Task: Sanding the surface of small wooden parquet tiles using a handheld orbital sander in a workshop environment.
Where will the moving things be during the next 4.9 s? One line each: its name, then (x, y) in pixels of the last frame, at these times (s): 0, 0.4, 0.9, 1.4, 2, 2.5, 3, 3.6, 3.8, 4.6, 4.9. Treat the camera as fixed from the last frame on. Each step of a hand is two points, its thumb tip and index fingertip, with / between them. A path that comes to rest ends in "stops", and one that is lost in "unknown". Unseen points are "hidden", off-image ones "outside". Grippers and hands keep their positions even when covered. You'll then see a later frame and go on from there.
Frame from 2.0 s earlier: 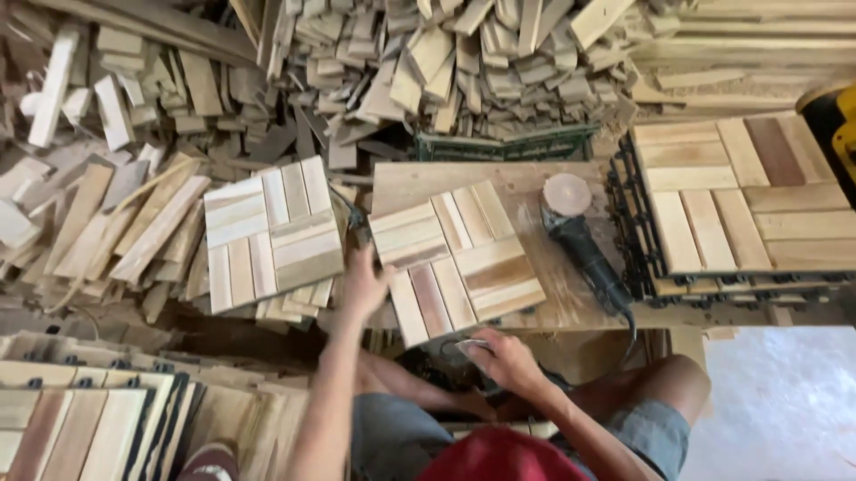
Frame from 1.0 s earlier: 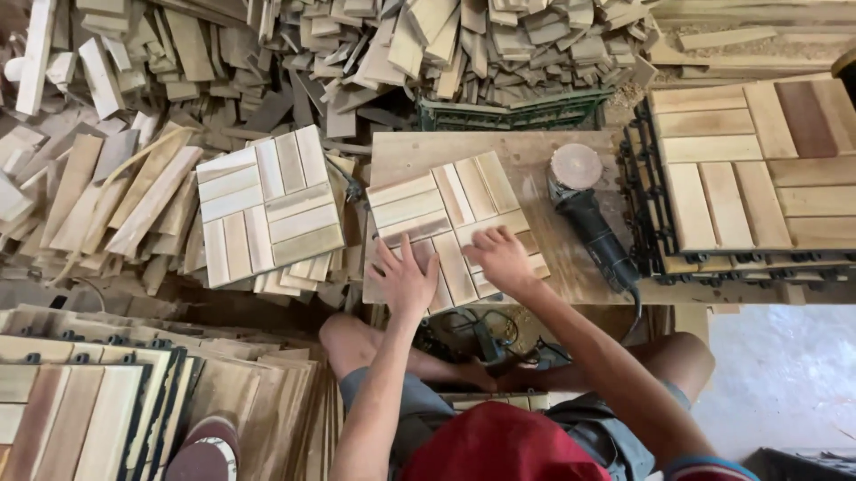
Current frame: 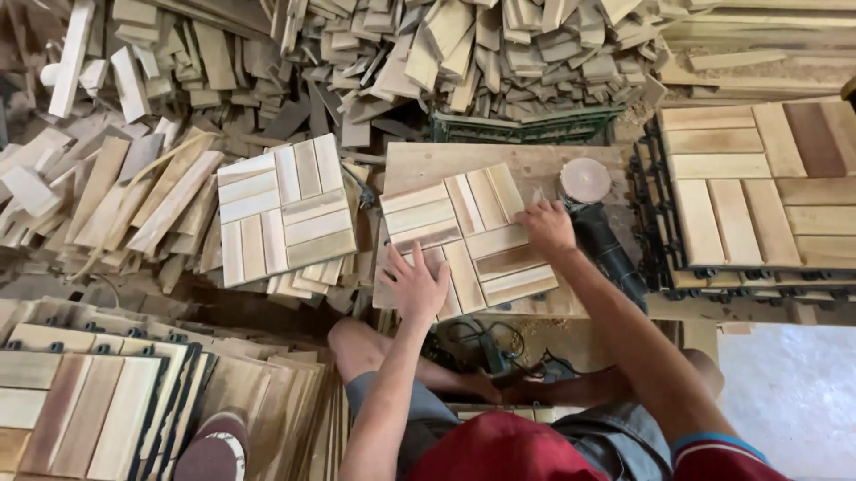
wooden parquet tile with black plastic backing: (465, 240) (461, 238) (464, 242) (464, 238) (464, 238) (466, 236) (468, 238) (467, 238) (467, 241) (465, 261) (464, 259)
small piece of sandpaper: hidden hidden hidden hidden hidden hidden hidden hidden hidden (485, 355) (530, 266)
left hand: (449, 263)/(415, 244) (447, 261)/(414, 244) (447, 260)/(413, 244) (447, 261)/(414, 243) (447, 264)/(414, 243) (449, 260)/(416, 241) (452, 260)/(418, 240) (450, 261)/(417, 240) (450, 262)/(417, 240) (497, 255)/(478, 224) (512, 293)/(501, 263)
right hand: (524, 226)/(516, 226) (491, 230)/(483, 234) (465, 238)/(456, 239) (513, 221)/(504, 224) (537, 217)/(526, 209) (532, 220)/(526, 221) (536, 218)/(531, 218) (539, 225)/(533, 222) (547, 242)/(549, 233) (489, 350)/(486, 346) (528, 274)/(523, 268)

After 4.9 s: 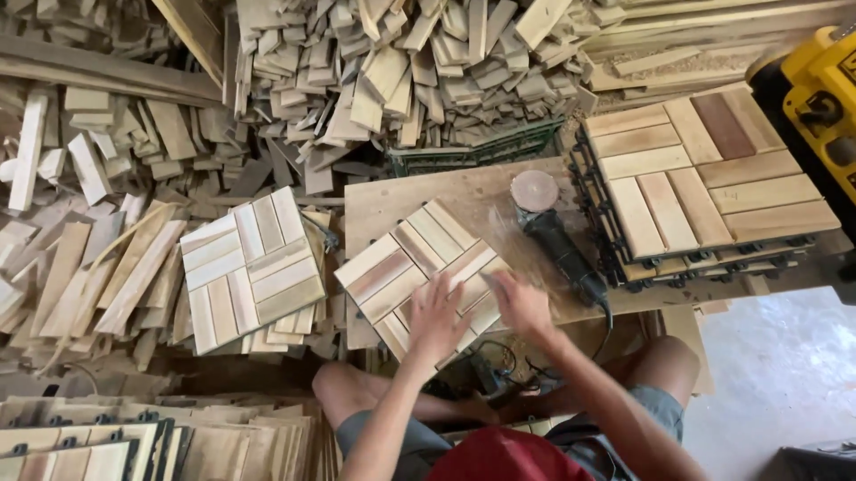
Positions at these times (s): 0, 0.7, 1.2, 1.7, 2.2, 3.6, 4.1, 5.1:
small piece of sandpaper: (492, 281) hidden hidden hidden hidden (478, 312) hidden hidden
left hand: (477, 310)/(464, 282) (405, 294)/(384, 270) stops
right hand: (491, 289)/(486, 283) (495, 260)/(487, 258) (486, 257)/(485, 258) (515, 258)/(510, 259) (503, 275)/(498, 281) (485, 297)/(472, 299) (505, 280)/(502, 281) (502, 277)/(498, 278)

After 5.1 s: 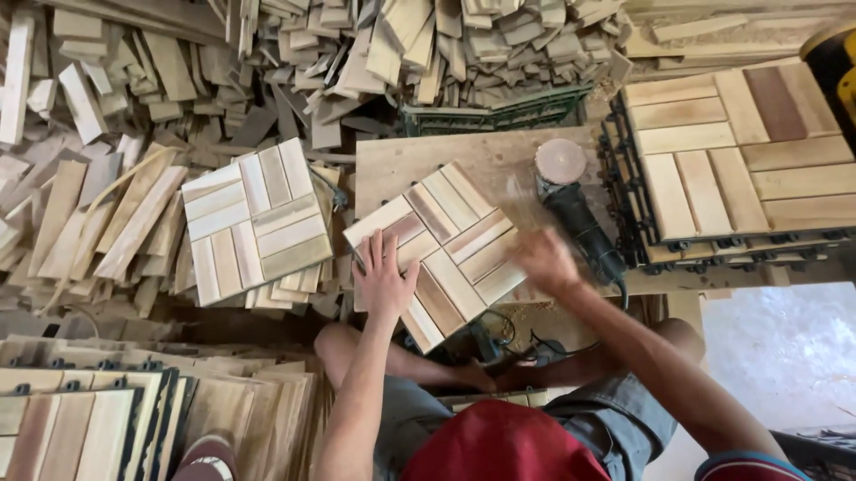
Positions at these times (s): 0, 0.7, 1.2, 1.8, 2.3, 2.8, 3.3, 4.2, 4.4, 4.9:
right hand: (518, 255)/(514, 256) (533, 254)/(529, 250) (535, 259)/(525, 256) (503, 273)/(493, 277) (496, 275)/(491, 278) (486, 279)/(487, 280) (551, 235)/(552, 239) (465, 271)/(471, 272) (448, 252)/(451, 256) (495, 314)/(498, 313)

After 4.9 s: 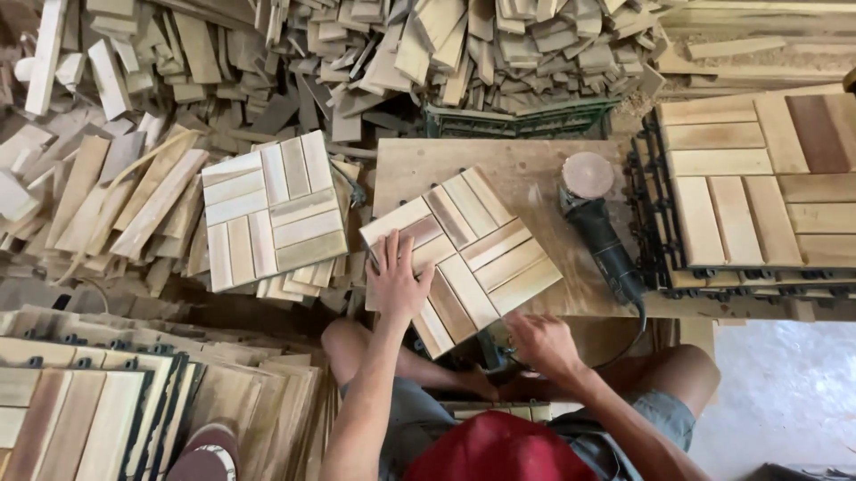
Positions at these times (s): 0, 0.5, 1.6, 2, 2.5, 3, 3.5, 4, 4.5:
small piece of sandpaper: hidden (471, 262) (429, 190) (443, 209) (462, 234) hidden hidden hidden hidden
right hand: (508, 323)/(511, 322) (476, 259)/(471, 264) (428, 203)/(422, 192) (464, 252)/(455, 235) (462, 239)/(463, 230) (434, 233)/(434, 234) (442, 233)/(438, 221) (462, 260)/(457, 257) (449, 234)/(448, 233)

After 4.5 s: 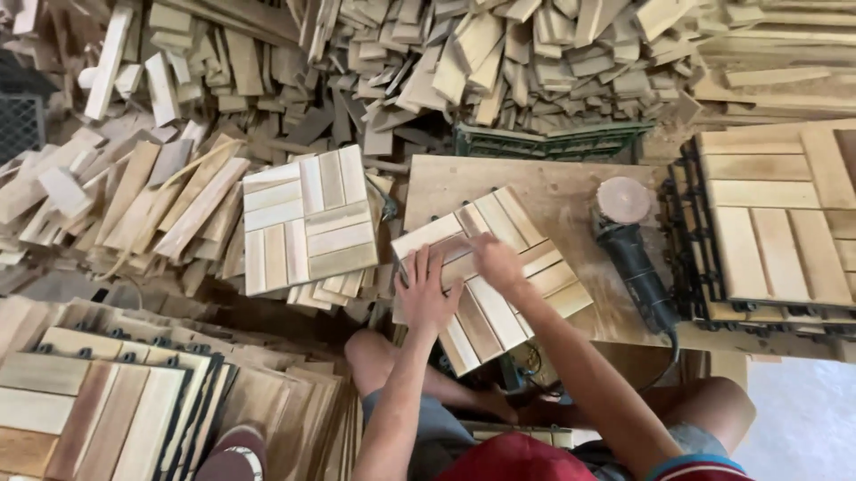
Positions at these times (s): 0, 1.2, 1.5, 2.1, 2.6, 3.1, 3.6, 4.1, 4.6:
wooden parquet tile with black plastic backing: (490, 274) (491, 276) (493, 277) (492, 272) (491, 273) (488, 285) (449, 304) (443, 318) (479, 322)
small piece of sandpaper: hidden (563, 397) (613, 371) (614, 334) (615, 300) stops
left hand: (461, 280)/(442, 254) (535, 334)/(522, 295) (524, 286)/(511, 266) (535, 346)/(531, 305) (408, 361)/(389, 334) (443, 356)/(443, 359) (362, 344)/(361, 339) (463, 369)/(459, 363) (444, 353)/(424, 329)
right hand: (480, 251)/(479, 250) (577, 385)/(574, 371) (603, 377)/(607, 362) (609, 294)/(611, 259) (518, 288)/(514, 269) (484, 291)/(478, 277) (443, 338)/(427, 308) (506, 269)/(516, 248) (554, 312)/(557, 322)

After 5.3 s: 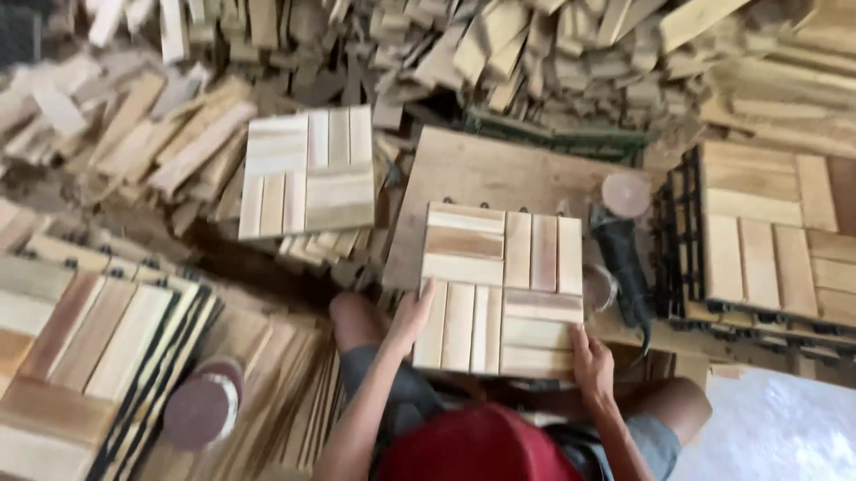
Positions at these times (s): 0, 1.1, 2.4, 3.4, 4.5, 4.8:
wooden parquet tile with black plastic backing: (502, 290) (504, 296) (494, 285) (492, 295) (393, 241) (355, 209)
left hand: (432, 283)/(423, 281) (450, 273)/(434, 279) (439, 261)/(446, 279) (419, 292)/(406, 311) (327, 264)/(323, 264) (282, 220)/(292, 231)
right hand: (577, 329)/(574, 358) (570, 293)/(569, 292) (476, 383)/(473, 316) (583, 239)/(596, 224) (473, 257)/(476, 276) (430, 224)/(436, 237)

